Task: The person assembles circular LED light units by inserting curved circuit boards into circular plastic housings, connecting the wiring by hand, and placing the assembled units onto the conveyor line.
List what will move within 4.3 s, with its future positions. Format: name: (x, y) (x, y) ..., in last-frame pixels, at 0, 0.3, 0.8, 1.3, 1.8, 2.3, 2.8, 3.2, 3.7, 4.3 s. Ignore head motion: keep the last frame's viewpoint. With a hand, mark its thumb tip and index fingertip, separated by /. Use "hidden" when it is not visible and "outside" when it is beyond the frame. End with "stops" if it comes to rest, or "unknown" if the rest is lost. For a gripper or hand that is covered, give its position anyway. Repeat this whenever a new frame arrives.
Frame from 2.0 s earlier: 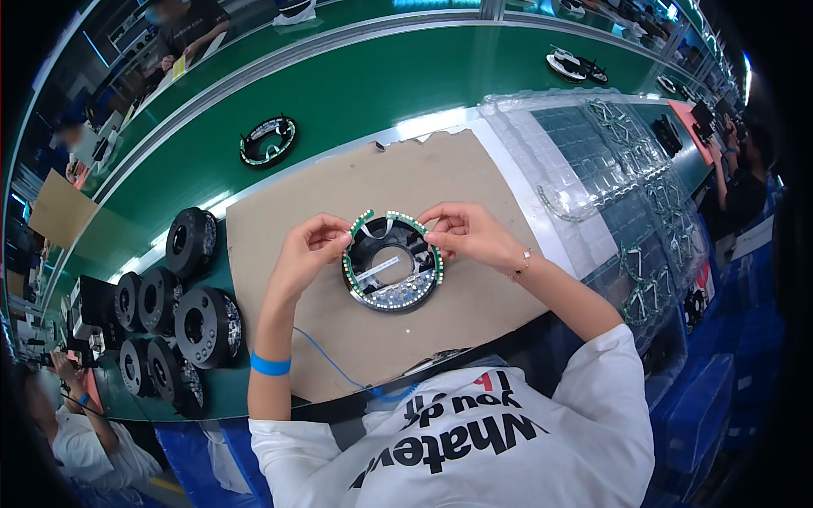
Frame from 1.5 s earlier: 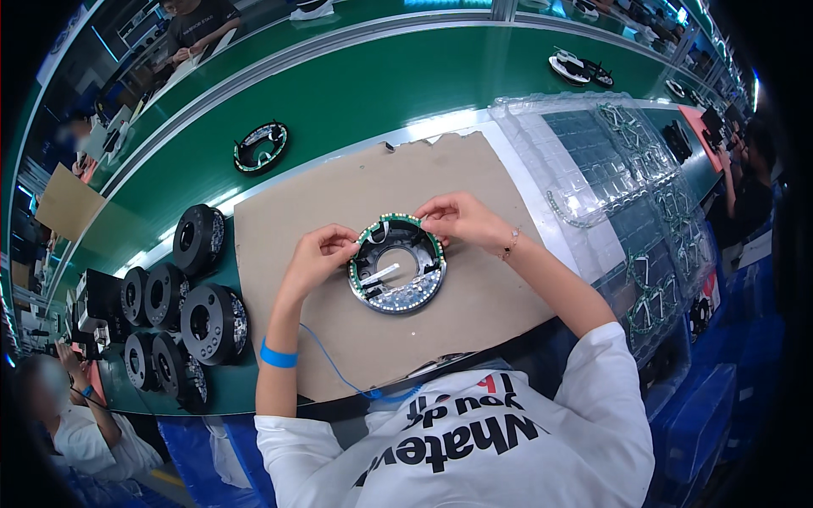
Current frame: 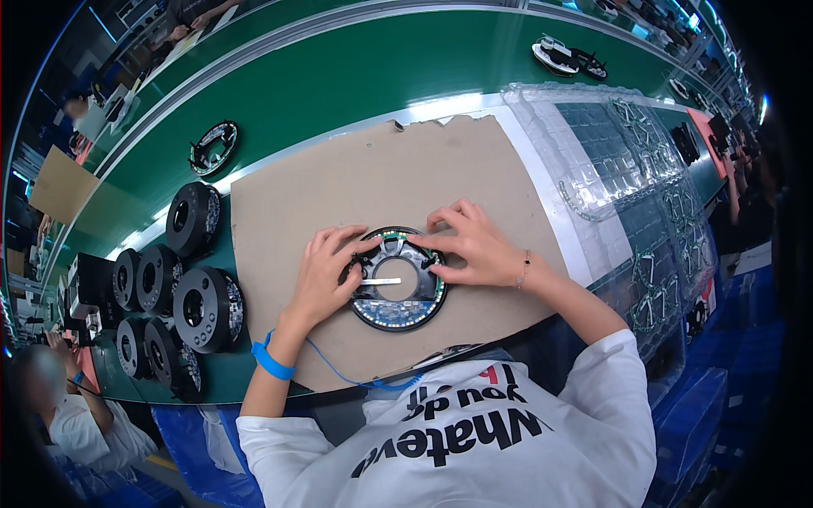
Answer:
round black plastic housing: (396, 279) (404, 274) (402, 279) (405, 281) (402, 289) (407, 293) stops
left hand: (355, 271)/(374, 240) (359, 272)/(375, 243) (361, 272)/(377, 247) (360, 272)/(382, 243) (367, 261)/(364, 208) (377, 262)/(369, 214) (376, 329)/(369, 307) (372, 331)/(372, 294) (376, 322)/(344, 301) (372, 293)/(333, 283)
right hand: (439, 270)/(412, 238) (439, 260)/(416, 234) (432, 264)/(426, 246) (441, 273)/(435, 248) (397, 281)/(387, 283) (389, 285)/(384, 282) (393, 287)/(391, 281) (389, 289)/(389, 285) stops

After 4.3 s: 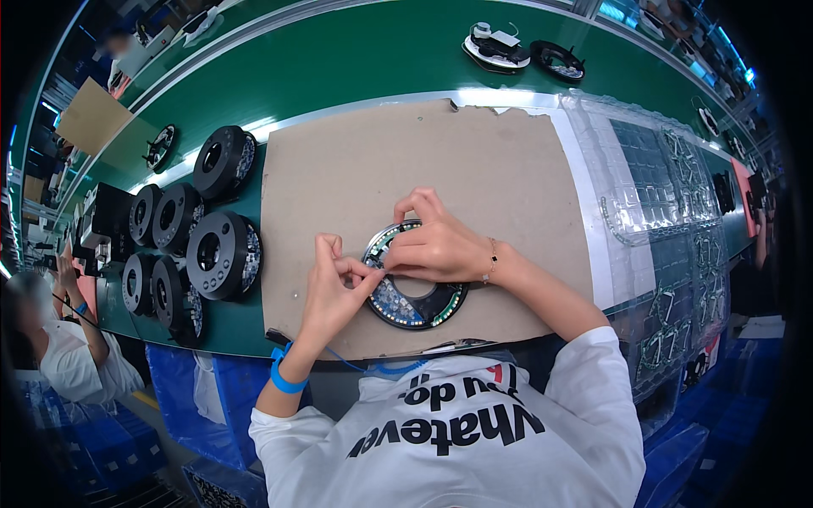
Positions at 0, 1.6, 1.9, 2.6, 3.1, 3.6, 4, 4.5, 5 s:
round black plastic housing: (415, 276) (415, 277) (415, 280) (421, 276) (421, 271) (488, 91) (513, 66) (506, 59) (506, 59)
curved green LED circuit board: hidden hidden hidden hidden hidden (491, 83) (512, 58) stops
round black plastic housing: (556, 61) (556, 61) (556, 61) (556, 61) (556, 61) (556, 61) (556, 61) (420, 36) (477, 222)
left hand: (378, 271)/(340, 254) (384, 313)/(348, 291) unknown
right hand: (396, 276)/(397, 264) (398, 274)/(403, 270) (401, 277)/(402, 273) (402, 275)/(406, 271) (405, 258)/(403, 249) (500, 76)/(497, 77) (526, 62)/(527, 63) (422, 83)/(414, 75) (465, 245)/(456, 238)

